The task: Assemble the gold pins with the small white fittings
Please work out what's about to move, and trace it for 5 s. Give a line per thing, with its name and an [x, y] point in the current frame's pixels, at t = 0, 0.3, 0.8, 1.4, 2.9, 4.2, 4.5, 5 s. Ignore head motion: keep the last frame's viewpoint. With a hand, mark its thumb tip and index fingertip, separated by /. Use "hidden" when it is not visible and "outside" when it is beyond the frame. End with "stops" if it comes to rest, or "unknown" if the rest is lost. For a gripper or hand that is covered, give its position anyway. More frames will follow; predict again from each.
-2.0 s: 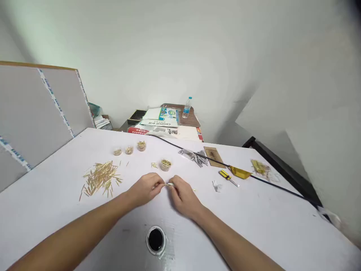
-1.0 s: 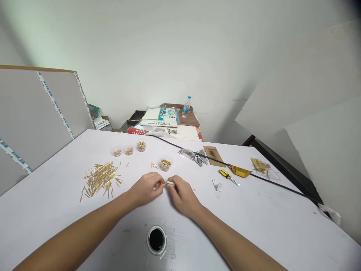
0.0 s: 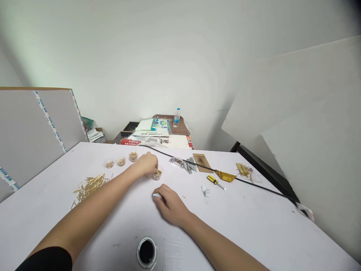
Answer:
small white fitting: [157, 195] [158, 191] [163, 187] stops
left hand: [158, 172]/[156, 171] [158, 170]/[156, 171] [154, 187]/[154, 191] [156, 189]/[156, 193] [144, 179]/[147, 178] [150, 185]/[151, 190] [154, 187]/[153, 193] [154, 185]/[155, 193]
right hand: [156, 197]/[153, 198] [159, 192]/[154, 190] [161, 187]/[160, 186] [158, 189]/[158, 191] [161, 190]/[160, 192] [160, 189]/[159, 192] [160, 188]/[159, 192] [162, 186]/[161, 190]

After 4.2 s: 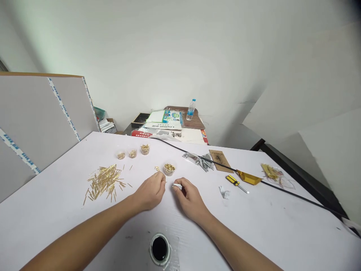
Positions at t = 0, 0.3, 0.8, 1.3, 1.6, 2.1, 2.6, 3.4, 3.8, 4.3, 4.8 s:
left hand: [163, 180]/[164, 185] [167, 183]/[166, 189] [168, 180]/[168, 188] [170, 183]/[169, 185] [171, 184]/[171, 183] [171, 184]/[171, 186] [172, 184]/[170, 187] [172, 183]/[170, 185] [171, 184]/[170, 186] [172, 185]/[170, 188] [171, 186]/[170, 190]

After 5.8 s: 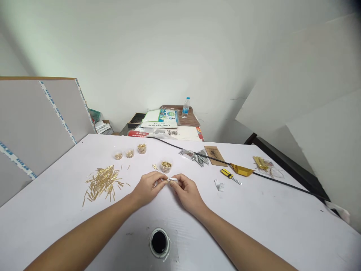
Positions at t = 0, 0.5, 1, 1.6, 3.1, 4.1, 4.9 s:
gold pin: [168, 179] [166, 190] [162, 196] stops
left hand: [166, 181]/[168, 181] [165, 189]/[167, 191] [166, 160]/[167, 162] [168, 161]/[168, 163] [164, 178]/[164, 181] [165, 180]/[165, 183] [166, 182]/[165, 184]

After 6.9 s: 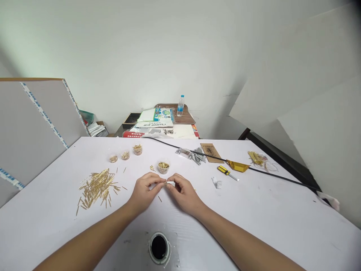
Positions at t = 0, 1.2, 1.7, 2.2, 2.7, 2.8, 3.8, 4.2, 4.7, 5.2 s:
gold pin: [165, 182] [165, 182] [165, 182] [165, 182] [166, 182] [166, 182] [163, 193] [161, 197] [159, 202] [159, 202]
left hand: [163, 183]/[167, 181] [161, 184]/[161, 187] [162, 184]/[162, 186] [162, 184]/[162, 186] [163, 183]/[163, 186] [164, 183]/[164, 185] [157, 197]/[164, 198] [161, 199]/[164, 202] [162, 165]/[163, 164] [167, 157]/[164, 161]
right hand: [167, 183]/[164, 185] [169, 183]/[167, 184] [169, 184]/[167, 185] [167, 183]/[166, 185] [167, 182]/[167, 185] [169, 182]/[167, 184] [170, 180]/[168, 181] [169, 180]/[168, 180] [169, 180]/[166, 180] [169, 178]/[167, 177]

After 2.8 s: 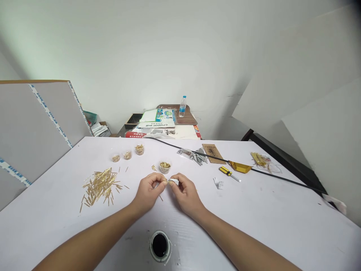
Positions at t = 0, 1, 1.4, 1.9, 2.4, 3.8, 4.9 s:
gold pin: [168, 181] [164, 193] [162, 196] [160, 201] stops
left hand: [165, 182]/[165, 185] [159, 196]/[165, 197] [162, 198]/[165, 201] [164, 165]/[165, 164] [168, 157]/[165, 161] [165, 181]/[165, 181] [165, 182]/[166, 183]

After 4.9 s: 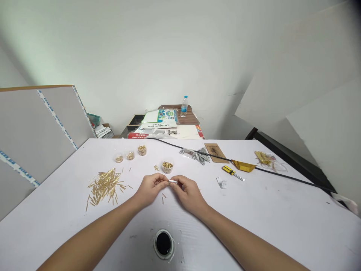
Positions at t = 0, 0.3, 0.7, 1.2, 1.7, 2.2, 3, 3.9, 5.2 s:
left hand: [168, 182]/[168, 183] [169, 182]/[169, 181] [156, 173]/[161, 168] [159, 176]/[161, 178] [166, 178]/[168, 178] [168, 180]/[167, 182] [169, 180]/[167, 183] [168, 179]/[168, 182] [168, 183]/[167, 186]

